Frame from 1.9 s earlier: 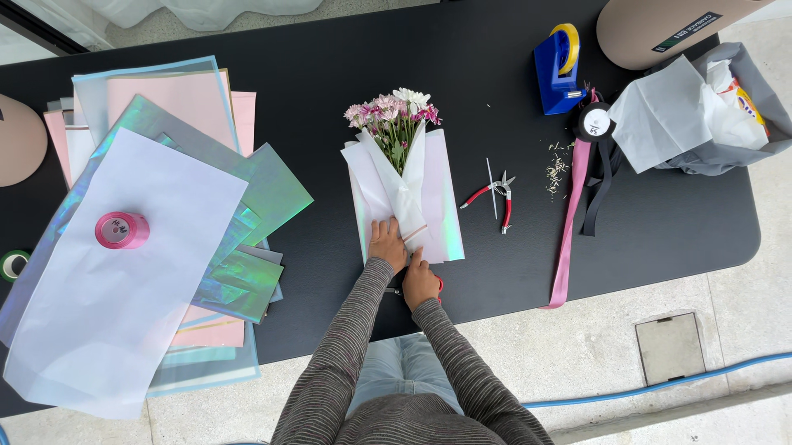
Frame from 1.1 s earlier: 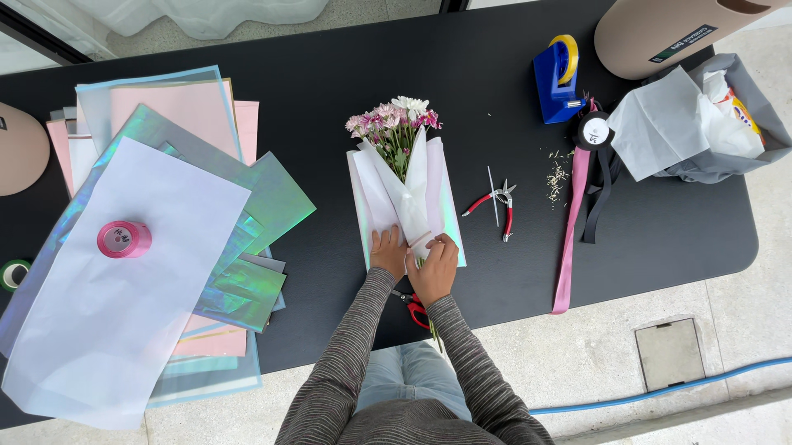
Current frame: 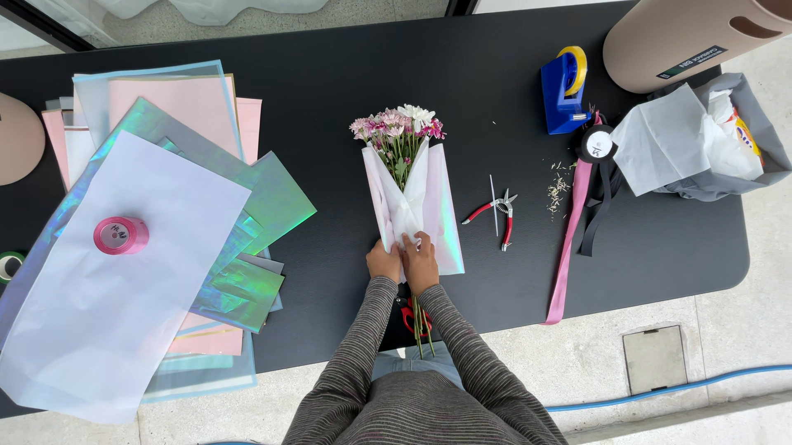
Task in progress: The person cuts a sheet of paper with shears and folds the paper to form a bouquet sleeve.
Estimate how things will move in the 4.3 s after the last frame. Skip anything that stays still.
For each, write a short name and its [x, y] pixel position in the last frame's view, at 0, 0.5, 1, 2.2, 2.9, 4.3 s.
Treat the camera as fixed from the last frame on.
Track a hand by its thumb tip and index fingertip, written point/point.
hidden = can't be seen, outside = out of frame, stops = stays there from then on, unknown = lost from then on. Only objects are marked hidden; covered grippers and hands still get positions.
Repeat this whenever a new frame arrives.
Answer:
left hand: [395, 242]/[389, 245] [384, 252]/[365, 230] [403, 262]/[403, 246] [413, 283]/[414, 250] [413, 270]/[412, 249] [398, 237]/[389, 240]
right hand: [405, 250]/[405, 232] [406, 257]/[420, 227] [411, 258]/[419, 228] [422, 253]/[430, 250] [422, 251]/[439, 241] [408, 257]/[417, 240]

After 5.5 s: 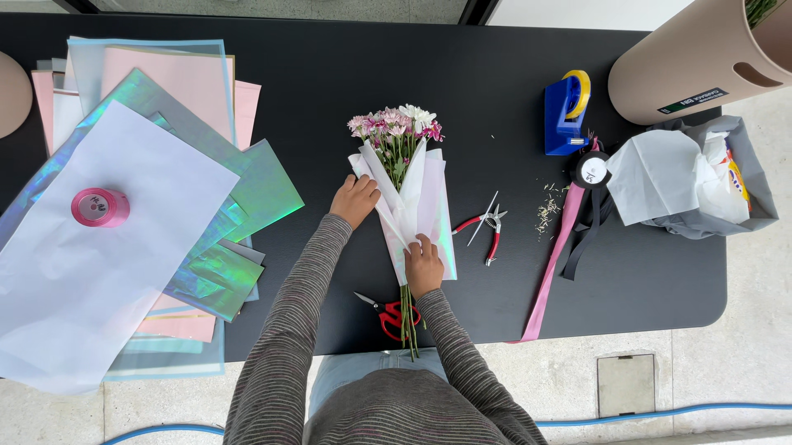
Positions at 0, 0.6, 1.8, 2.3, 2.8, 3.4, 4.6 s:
left hand: [373, 192]/[373, 194] [367, 187]/[366, 190] [414, 256]/[413, 227] [411, 261]/[413, 231] [394, 246]/[400, 243] [401, 215]/[392, 219] [362, 153]/[359, 154]
right hand: [407, 248]/[413, 245] [411, 244]/[417, 247] [431, 244]/[439, 244] [417, 245]/[418, 241] [401, 245]/[400, 240] [405, 234]/[413, 220] [388, 241]/[404, 217]

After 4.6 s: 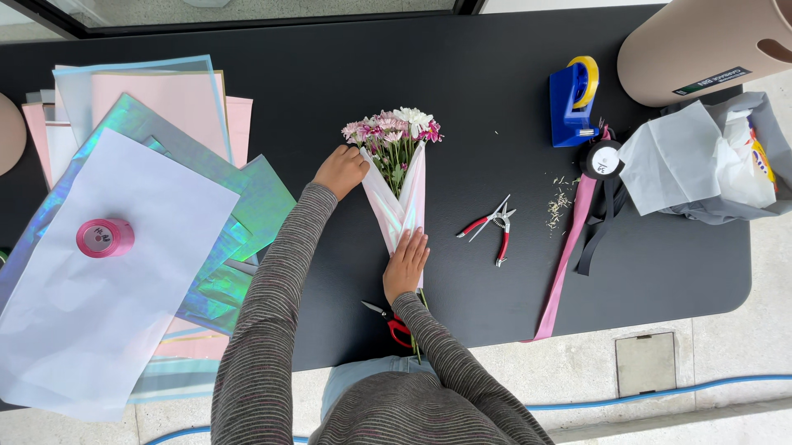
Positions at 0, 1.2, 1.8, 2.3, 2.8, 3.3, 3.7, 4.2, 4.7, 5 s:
translucent iridescent wrapping sheet: [401, 215] [393, 223] [394, 227] [395, 227] [381, 215] [376, 218] [375, 220] [376, 221] [382, 218] [382, 218]
red-handled pliers: [494, 225] [494, 225] [494, 225] [492, 219] [490, 214] [522, 222] [529, 229] stops
thin white stick: [490, 218] [490, 218] [490, 218] [500, 207] [509, 197] [557, 200] [556, 209] stops
left hand: [361, 166]/[357, 167] [355, 237]/[332, 221] [343, 252]/[344, 256] [407, 267]/[383, 243] [400, 261]/[371, 230] [400, 259]/[367, 229] [411, 248]/[409, 223] [409, 242]/[413, 212] [446, 236]/[454, 213] [448, 211]/[450, 194]
right hand: [393, 253]/[408, 228] [456, 250]/[462, 239] [469, 242]/[471, 242] [528, 238]/[524, 231] [478, 228]/[480, 208] [509, 237]/[525, 215] [441, 252]/[456, 226] [413, 269]/[433, 231] [510, 211]/[511, 210] [501, 209]/[504, 204]

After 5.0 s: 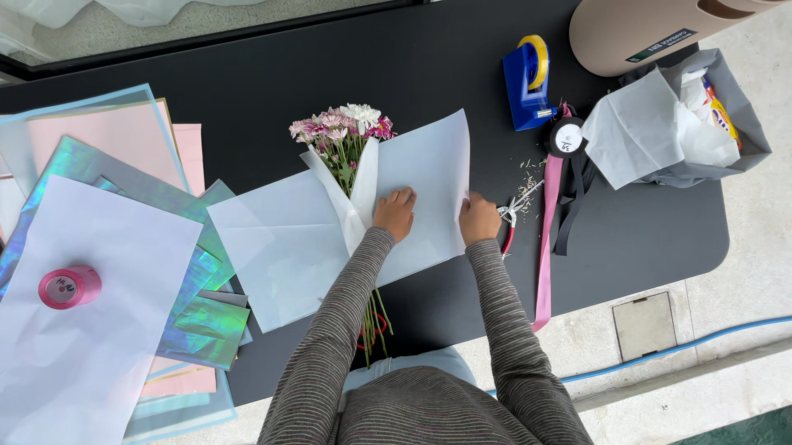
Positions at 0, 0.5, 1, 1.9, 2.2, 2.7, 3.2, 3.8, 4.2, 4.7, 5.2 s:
translucent iridescent wrapping sheet: [348, 229] [339, 229] [337, 227] [335, 226] [335, 225] [334, 226] [332, 227] [333, 236] [333, 236] [331, 235] [327, 234]
left hand: [413, 212]/[413, 194] [402, 178]/[394, 174] [404, 184]/[404, 158] [403, 207]/[402, 170] [392, 211]/[398, 180] [391, 213]/[394, 187] [370, 239]/[336, 214] [366, 258]/[351, 250] [373, 267]/[356, 244] [372, 271]/[357, 240] [359, 271]/[335, 248]
right hand: [464, 204]/[468, 198] [412, 226]/[411, 218] [405, 234]/[404, 227] [403, 238]/[400, 238] [397, 238]/[396, 237] [390, 250]/[392, 245] [377, 264]/[374, 245] [377, 269]/[374, 249] [382, 263]/[376, 243] [381, 272]/[377, 251] [376, 263]/[376, 241]

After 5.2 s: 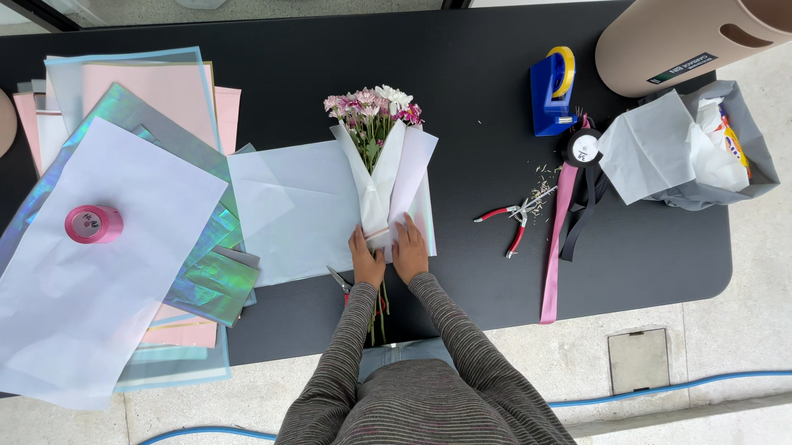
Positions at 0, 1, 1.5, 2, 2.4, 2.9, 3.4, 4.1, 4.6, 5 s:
red-handled scissors: [348, 293] [348, 293] [348, 293] [348, 293] [348, 293] [348, 293] [348, 293] [348, 293] [351, 310] [349, 316]
left hand: [376, 247]/[357, 220] [372, 241]/[361, 227] [374, 245]/[353, 225] [383, 254]/[373, 225] [381, 267]/[372, 236] [281, 249]/[250, 256] [297, 249]/[284, 246] [350, 242]/[342, 238] [296, 259]/[292, 260] [292, 258]/[289, 258]
right hand: [393, 241]/[396, 221] [393, 227]/[393, 229] [387, 233]/[390, 209] [388, 241]/[388, 211] [371, 240]/[363, 216] [361, 248]/[360, 220] [358, 247]/[356, 218] [361, 247]/[359, 226] [331, 291]/[351, 281] [339, 298]/[344, 292]

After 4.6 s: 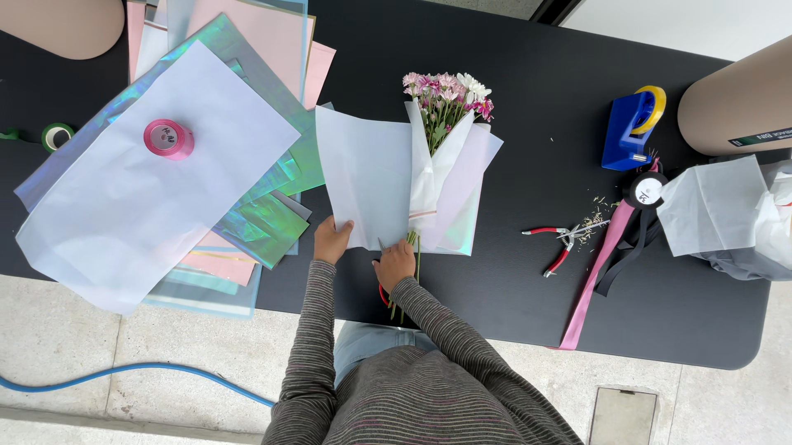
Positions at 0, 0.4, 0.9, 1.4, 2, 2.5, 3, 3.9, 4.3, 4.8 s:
red-handled scissors: [385, 287] [382, 292] [449, 249] [501, 260] stops
left hand: [351, 223]/[344, 223] [346, 221]/[341, 221] [358, 228]/[340, 217] [438, 254]/[437, 232] [441, 241]/[438, 248] [440, 252]/[441, 248] [417, 245]/[412, 231] [339, 233]/[314, 217] [327, 229]/[309, 229] [332, 215]/[302, 211]
right hand: [371, 263]/[391, 260] [377, 272]/[384, 268] [471, 230]/[462, 225] [518, 237]/[524, 238] [446, 248]/[452, 226] [444, 230]/[443, 207] [435, 231]/[440, 204] [426, 238]/[421, 215] [386, 247]/[377, 234] [397, 247]/[390, 233]

